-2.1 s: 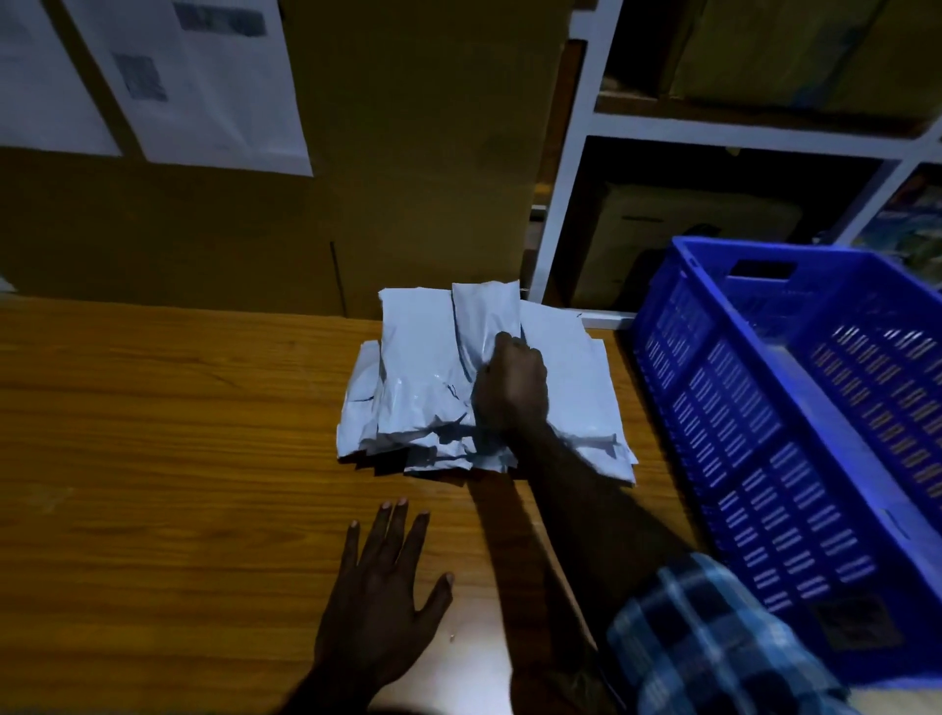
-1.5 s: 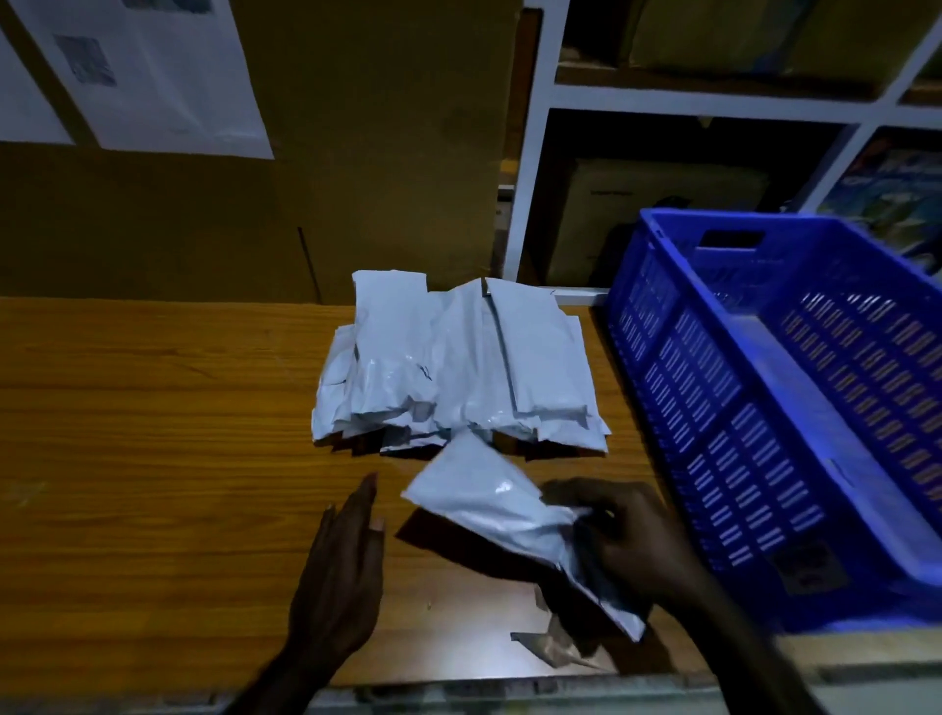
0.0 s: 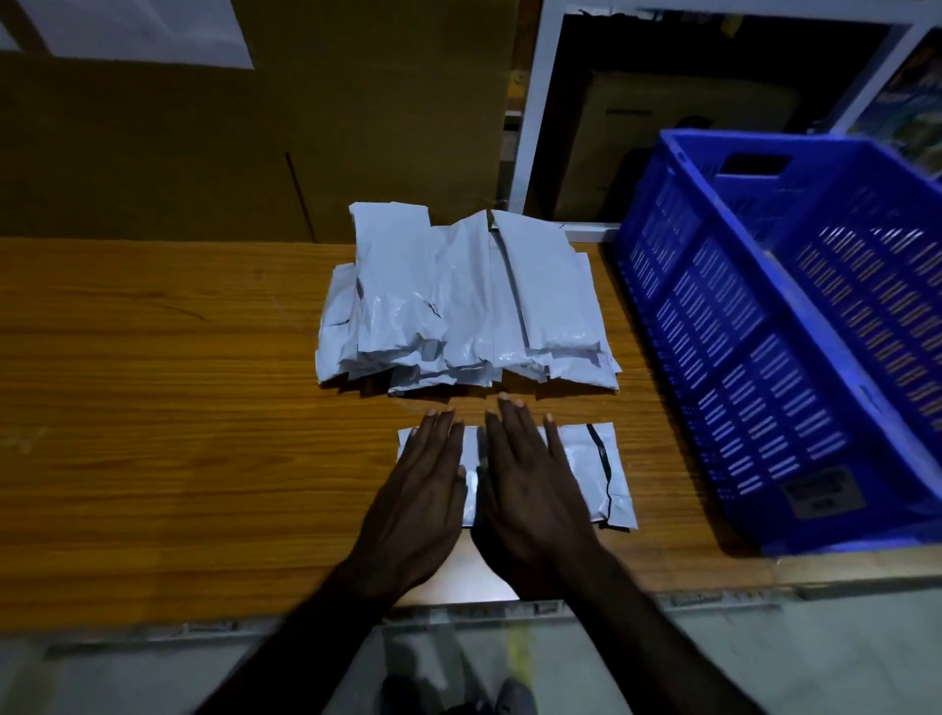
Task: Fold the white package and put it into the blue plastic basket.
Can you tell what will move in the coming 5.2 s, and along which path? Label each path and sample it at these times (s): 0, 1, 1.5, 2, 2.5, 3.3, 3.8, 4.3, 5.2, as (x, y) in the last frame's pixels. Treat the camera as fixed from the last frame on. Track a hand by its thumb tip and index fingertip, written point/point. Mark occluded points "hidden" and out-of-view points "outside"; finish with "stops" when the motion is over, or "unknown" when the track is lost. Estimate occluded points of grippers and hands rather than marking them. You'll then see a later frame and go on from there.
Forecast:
white plastic mailer package: (515, 476) (502, 480) (504, 477) (508, 479) (509, 479) (503, 478) (504, 480) (502, 479) (463, 476)
left hand: (462, 464)/(459, 418) (503, 473)/(497, 439) (518, 470)/(508, 437) (539, 476)/(531, 437) (498, 472)/(488, 435) (461, 468)/(457, 423) (497, 467)/(484, 426) (493, 473)/(485, 422) (436, 471)/(440, 431)
right hand: (485, 477)/(495, 418) (533, 459)/(542, 433) (537, 460)/(543, 427) (558, 460)/(573, 423) (524, 459)/(534, 421) (481, 469)/(486, 428) (523, 459)/(534, 424) (547, 462)/(568, 422) (469, 472)/(485, 435)

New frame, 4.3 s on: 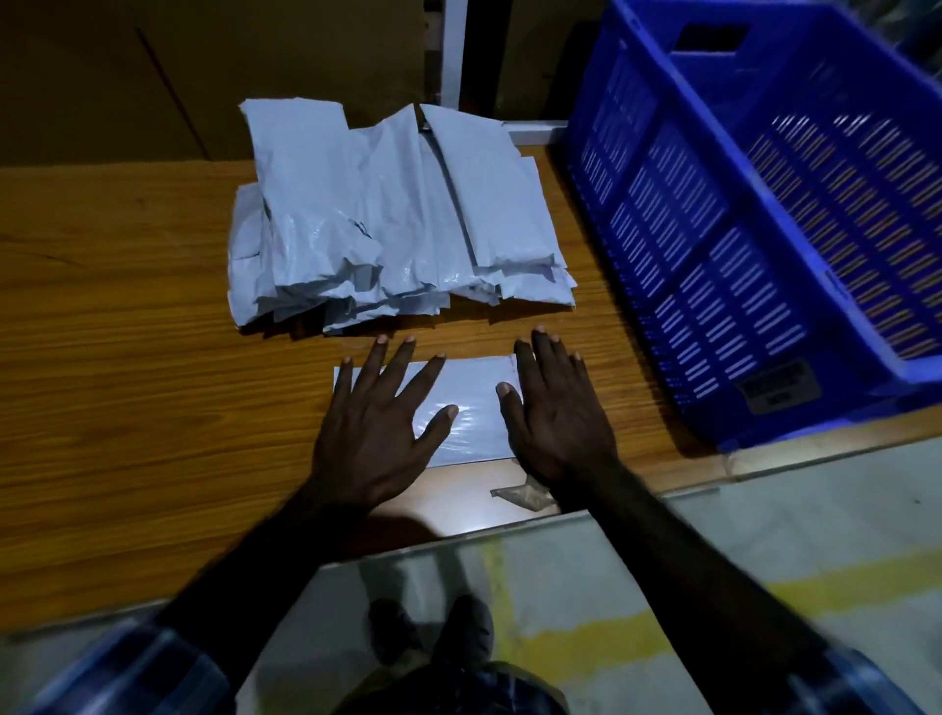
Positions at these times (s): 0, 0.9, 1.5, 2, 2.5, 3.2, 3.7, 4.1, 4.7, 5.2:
white plastic mailer package: (461, 410) (419, 411) (420, 414) (415, 412) (404, 415) (382, 374) (378, 424) (387, 421) stops
left hand: (450, 404)/(437, 352) (387, 410)/(388, 367) (411, 401)/(408, 373) (379, 395)/(373, 341) (329, 405)/(320, 359) (312, 393)/(327, 347) (320, 465)/(328, 414) (316, 435)/(313, 373) (342, 416)/(348, 366) (345, 414)/(348, 372)
right hand: (507, 386)/(526, 343) (424, 407)/(438, 366) (425, 405)/(433, 372) (452, 391)/(471, 345) (505, 390)/(516, 363) (460, 393)/(454, 357) (399, 450)/(411, 424) (344, 426)/(357, 381) (370, 421)/(385, 379) (377, 411)/(384, 370)

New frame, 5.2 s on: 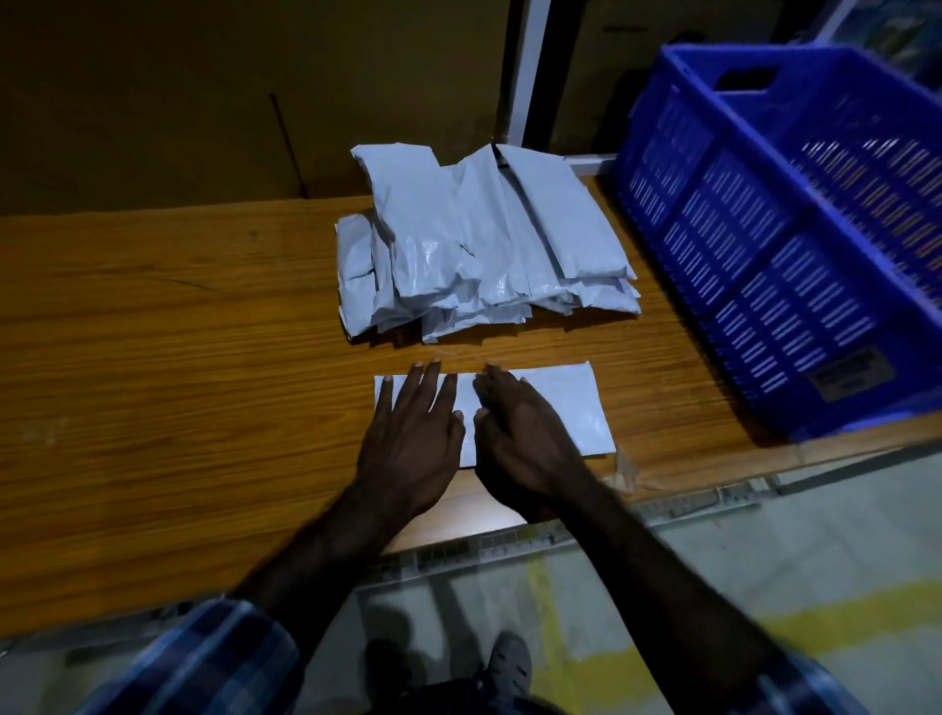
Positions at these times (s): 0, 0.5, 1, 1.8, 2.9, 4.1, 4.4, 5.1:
left hand: (456, 410)/(448, 375) (472, 417)/(465, 384) (491, 411)/(481, 381) (518, 409)/(506, 380) (446, 412)/(430, 367) (488, 420)/(484, 383) (416, 427)/(395, 364) (446, 447)/(446, 395)
right hand: (484, 406)/(480, 373) (499, 415)/(505, 386) (526, 414)/(529, 385) (543, 397)/(543, 366) (544, 403)/(552, 364) (502, 423)/(509, 385) (559, 431)/(581, 372) (528, 462)/(524, 403)

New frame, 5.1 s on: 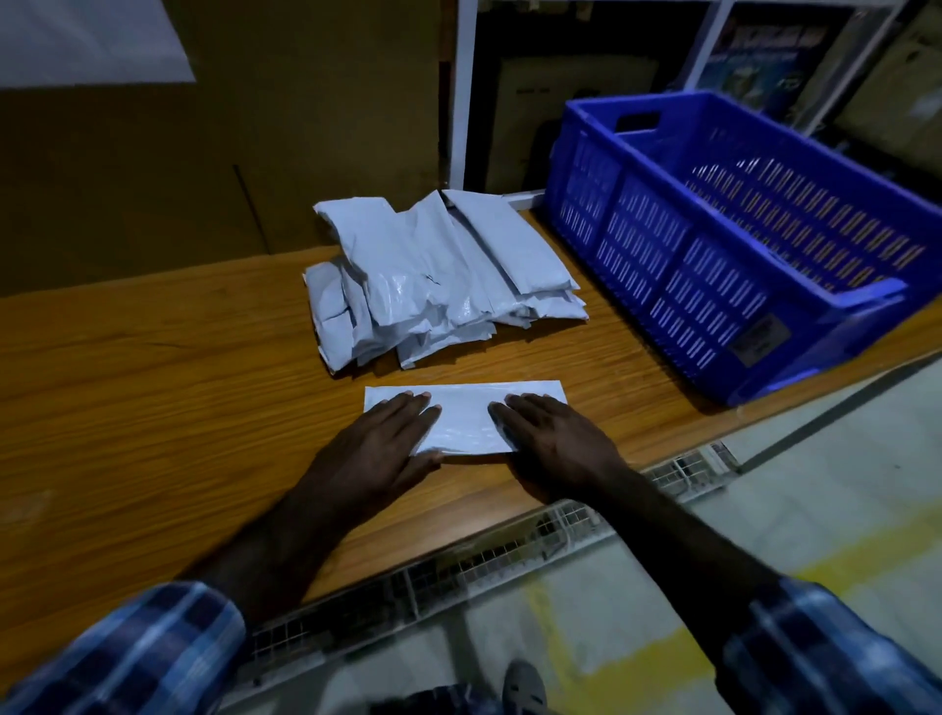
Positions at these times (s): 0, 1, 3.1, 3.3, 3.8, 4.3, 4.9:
white plastic mailer package: (467, 417) (647, 208) (680, 221) (666, 240) (670, 251) (683, 271) (683, 271)
left hand: (440, 454)/(432, 410) (539, 205)/(577, 179) unknown
right hand: (514, 459)/(502, 407) (742, 242)/(704, 205) (704, 276)/(679, 232) (695, 303)/(668, 255) (701, 298)/(670, 257) (714, 232)/(691, 197) (693, 102)/(668, 65)

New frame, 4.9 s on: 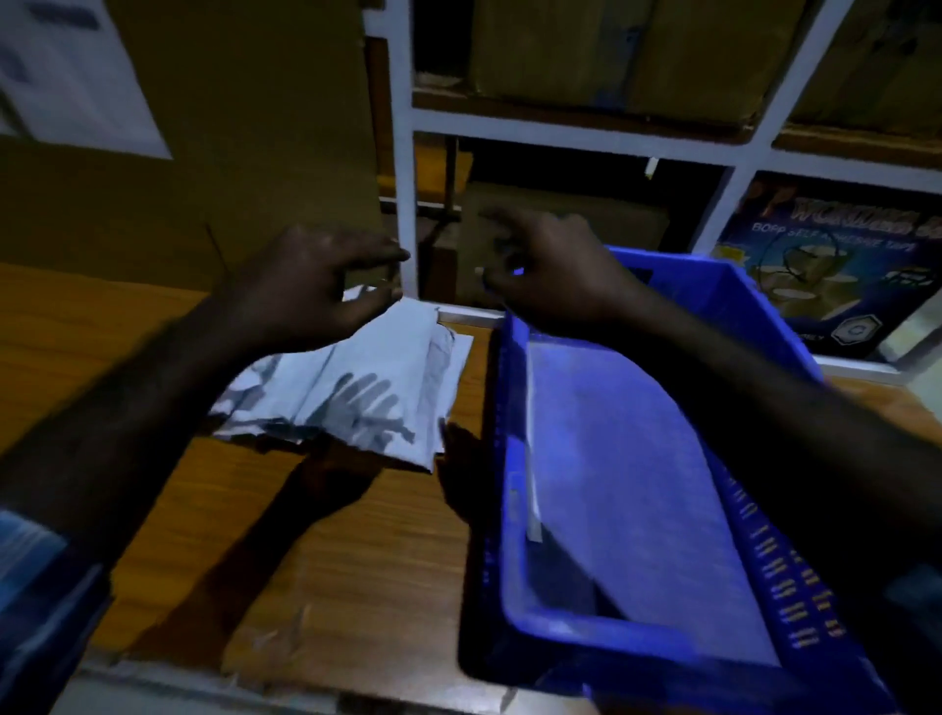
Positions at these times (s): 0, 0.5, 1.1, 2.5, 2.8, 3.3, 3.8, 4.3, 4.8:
white plastic mailer package: (263, 293) (263, 293) (263, 327) (238, 532) (237, 532) (244, 531) (247, 531) (256, 533) (246, 530)
left hand: (397, 292)/(399, 252) (125, 471)/(149, 446) (143, 498)/(147, 452) (162, 525)/(180, 478) (167, 529)/(190, 484) (198, 524)/(224, 487) (209, 532)/(233, 495) (247, 532)/(270, 492) (210, 514)/(241, 477)
right hand: (481, 272)/(484, 224) (201, 367)/(240, 341) (219, 336)/(265, 320) (183, 530)/(209, 486) (185, 526)/(214, 489) (235, 528)/(268, 494) (238, 528)/(270, 491) (272, 516)/(306, 480) (247, 512)/(285, 478)

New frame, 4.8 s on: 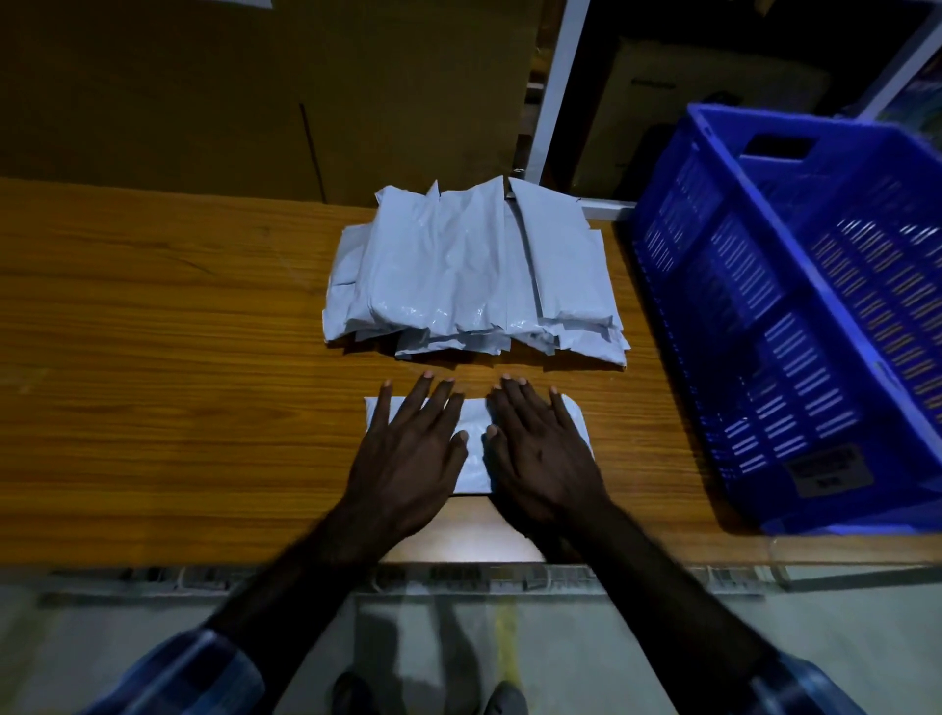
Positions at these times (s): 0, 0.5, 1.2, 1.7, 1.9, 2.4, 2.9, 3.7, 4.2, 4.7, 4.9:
left hand: (464, 431)/(455, 394) (453, 446)/(445, 409) (425, 436)/(416, 386) (449, 427)/(439, 393) (454, 432)/(441, 388) (479, 436)/(467, 396) (465, 430)/(463, 394) (443, 437)/(437, 386) (469, 433)/(458, 404) (448, 429)/(443, 376) (456, 446)/(456, 402)
right hand: (496, 425)/(499, 389) (477, 440)/(485, 398) (443, 442)/(450, 401) (473, 432)/(480, 393) (471, 433)/(482, 392) (505, 433)/(513, 386) (493, 432)/(497, 387) (511, 437)/(519, 394) (481, 442)/(485, 408) (501, 437)/(510, 391) (475, 450)/(483, 413)

